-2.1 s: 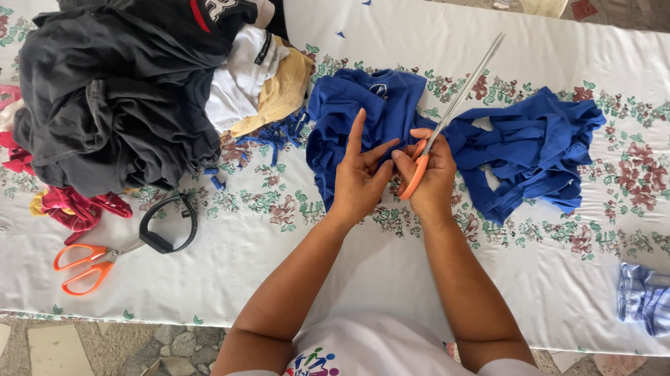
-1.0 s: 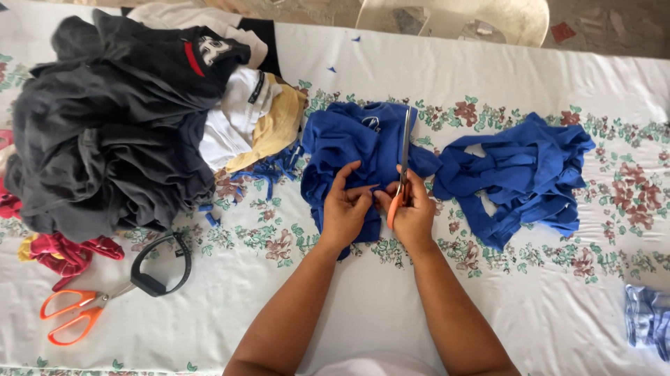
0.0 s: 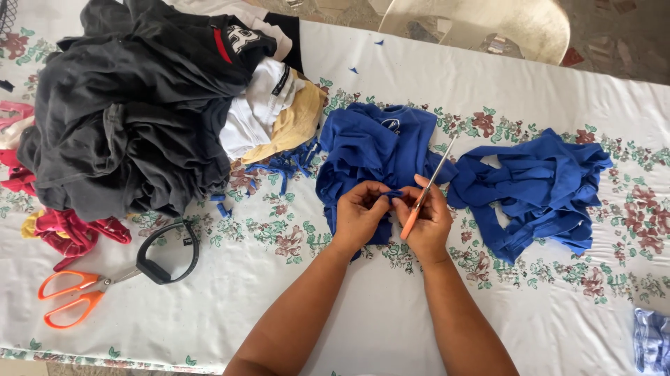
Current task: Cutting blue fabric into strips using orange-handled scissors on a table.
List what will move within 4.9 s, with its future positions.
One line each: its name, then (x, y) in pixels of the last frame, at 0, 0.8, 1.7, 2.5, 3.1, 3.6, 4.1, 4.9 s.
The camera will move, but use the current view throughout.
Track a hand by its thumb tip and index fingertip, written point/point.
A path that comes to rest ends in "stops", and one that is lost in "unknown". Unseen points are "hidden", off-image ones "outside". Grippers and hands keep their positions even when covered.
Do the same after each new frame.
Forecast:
large orange-handled scissors: (425, 192) (433, 192) (440, 193) (442, 183) (441, 175) (437, 176) (427, 178) (449, 178)
left hand: (388, 197)/(389, 192) (389, 199)/(392, 191) (393, 194)/(381, 173) (391, 199)/(373, 164) (399, 208)/(378, 161) (397, 210)/(378, 163) (397, 200)/(386, 160) (404, 193)/(399, 182)
right hand: (397, 202)/(416, 176) (402, 200)/(423, 173) (400, 201)/(436, 170) (405, 197)/(423, 171) (407, 199)/(418, 173) (405, 203)/(419, 168) (405, 206)/(416, 172) (412, 193)/(429, 176)

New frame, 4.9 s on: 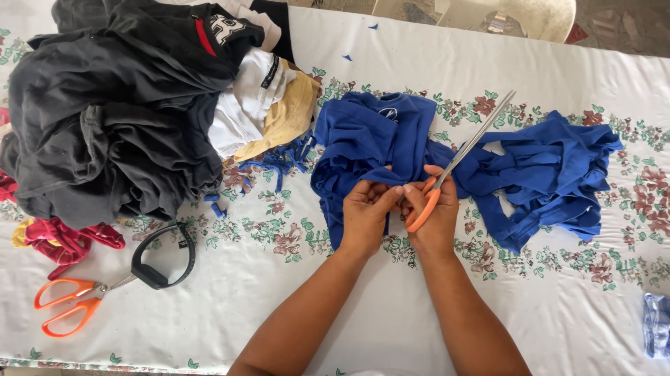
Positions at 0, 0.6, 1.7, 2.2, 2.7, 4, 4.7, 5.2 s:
large orange-handled scissors: (448, 171) (407, 188) (399, 204) (397, 204) (395, 201) (430, 174) (423, 180) (455, 174)
left hand: (401, 189)/(395, 177) (362, 174)/(356, 150) (375, 180)/(332, 130) (372, 181)/(330, 129) (369, 179)/(333, 131) (385, 184)/(355, 143) (381, 188)/(374, 158) (389, 190)/(370, 148)
right hand: (409, 188)/(427, 170) (405, 217)/(392, 185) (398, 253)/(388, 192) (393, 239)/(380, 201) (388, 232)/(376, 201) (398, 193)/(409, 174) (388, 199)/(405, 173) (412, 189)/(425, 171)

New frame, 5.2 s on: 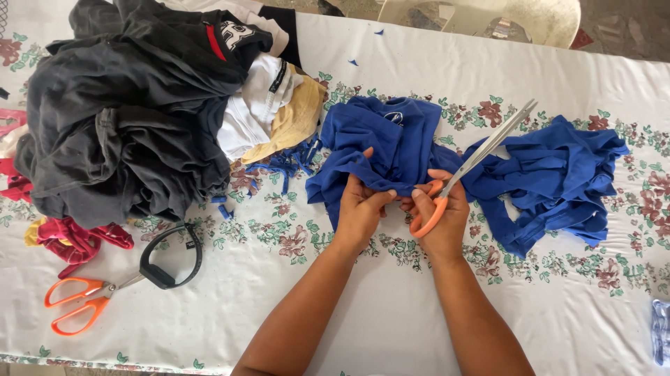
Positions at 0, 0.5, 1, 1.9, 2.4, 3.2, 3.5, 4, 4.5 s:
large orange-handled scissors: (457, 176) (449, 179) (442, 176) (415, 185) (398, 208) (399, 208) (398, 210) stops
left hand: (392, 193)/(372, 151) (397, 192)/(369, 161) (390, 187)/(375, 168) (377, 179)/(379, 174) (345, 162)/(342, 148) (352, 163)/(347, 146) (343, 159)/(343, 150) stops
right hand: (415, 192)/(427, 173) (408, 194)/(424, 173) (404, 195)/(418, 177) (400, 208)/(401, 182) (409, 234)/(387, 215) (402, 237)/(385, 222) (403, 237)/(384, 219) (402, 236)/(383, 218) (397, 232)/(379, 226)

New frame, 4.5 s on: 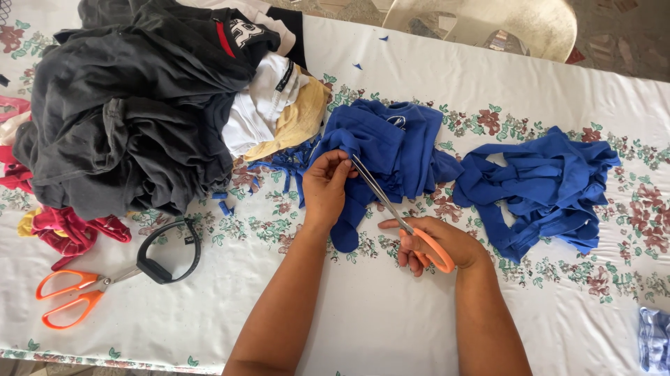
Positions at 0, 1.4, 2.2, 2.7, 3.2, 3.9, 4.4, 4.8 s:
large orange-handled scissors: (398, 216) (392, 214) (434, 185) (520, 175) (545, 187) (495, 176) (430, 189) (450, 186)
left hand: (347, 160)/(349, 154) (354, 164)/(352, 157) (389, 201)/(392, 192) (383, 204)/(388, 186) (336, 156)/(356, 153) (345, 177)/(335, 132) (370, 189)/(350, 144) (367, 185)/(339, 143)
right hand: (399, 234)/(381, 227) (389, 232)/(374, 219) (414, 202)/(409, 195) (482, 188)/(492, 176) (501, 182)/(520, 180) (455, 183)/(476, 173) (393, 212)/(409, 196) (401, 211)/(421, 196)

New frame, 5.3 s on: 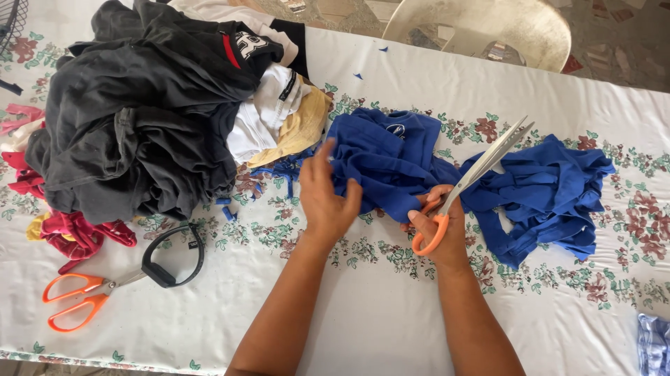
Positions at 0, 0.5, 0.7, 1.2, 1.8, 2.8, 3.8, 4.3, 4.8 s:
large orange-handled scissors: (457, 191) (448, 193) (454, 191) (460, 188) (465, 187) (472, 196) (447, 195) (432, 196) (465, 183)
left hand: (348, 181)/(330, 140) (398, 218)/(398, 211) (398, 213)/(399, 211) (398, 203)/(400, 194) (402, 202)/(401, 194) (402, 204)/(398, 204) (394, 200)/(386, 177) (390, 215)/(390, 170) (417, 229)/(407, 225)
right hand: (412, 213)/(430, 196) (412, 227)/(423, 204) (413, 216)/(427, 197) (416, 203)/(434, 190) (425, 205)/(434, 177) (413, 205)/(439, 180) (407, 212)/(421, 177) (400, 212)/(413, 178) (425, 197)/(439, 178)

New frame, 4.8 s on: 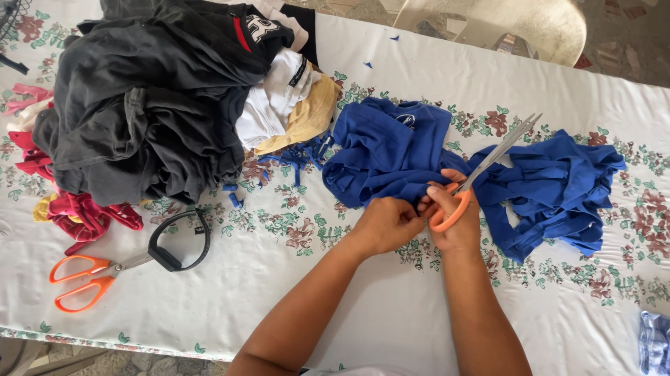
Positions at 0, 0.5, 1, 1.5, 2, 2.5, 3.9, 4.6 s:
large orange-handled scissors: (472, 179) (474, 180) (461, 183) (397, 209) stops
left hand: (422, 224)/(412, 220) (416, 201)/(375, 155) (397, 186)/(389, 166) (345, 151)/(328, 137) (382, 170)/(367, 147) (380, 170)/(365, 147) (374, 172)/(357, 159) (386, 179)/(381, 168)
right hand: (431, 191)/(446, 173) (428, 192)/(446, 178) (415, 199)/(429, 182) (387, 250)/(379, 205) (390, 243)/(380, 206) (389, 232)/(395, 227) stops

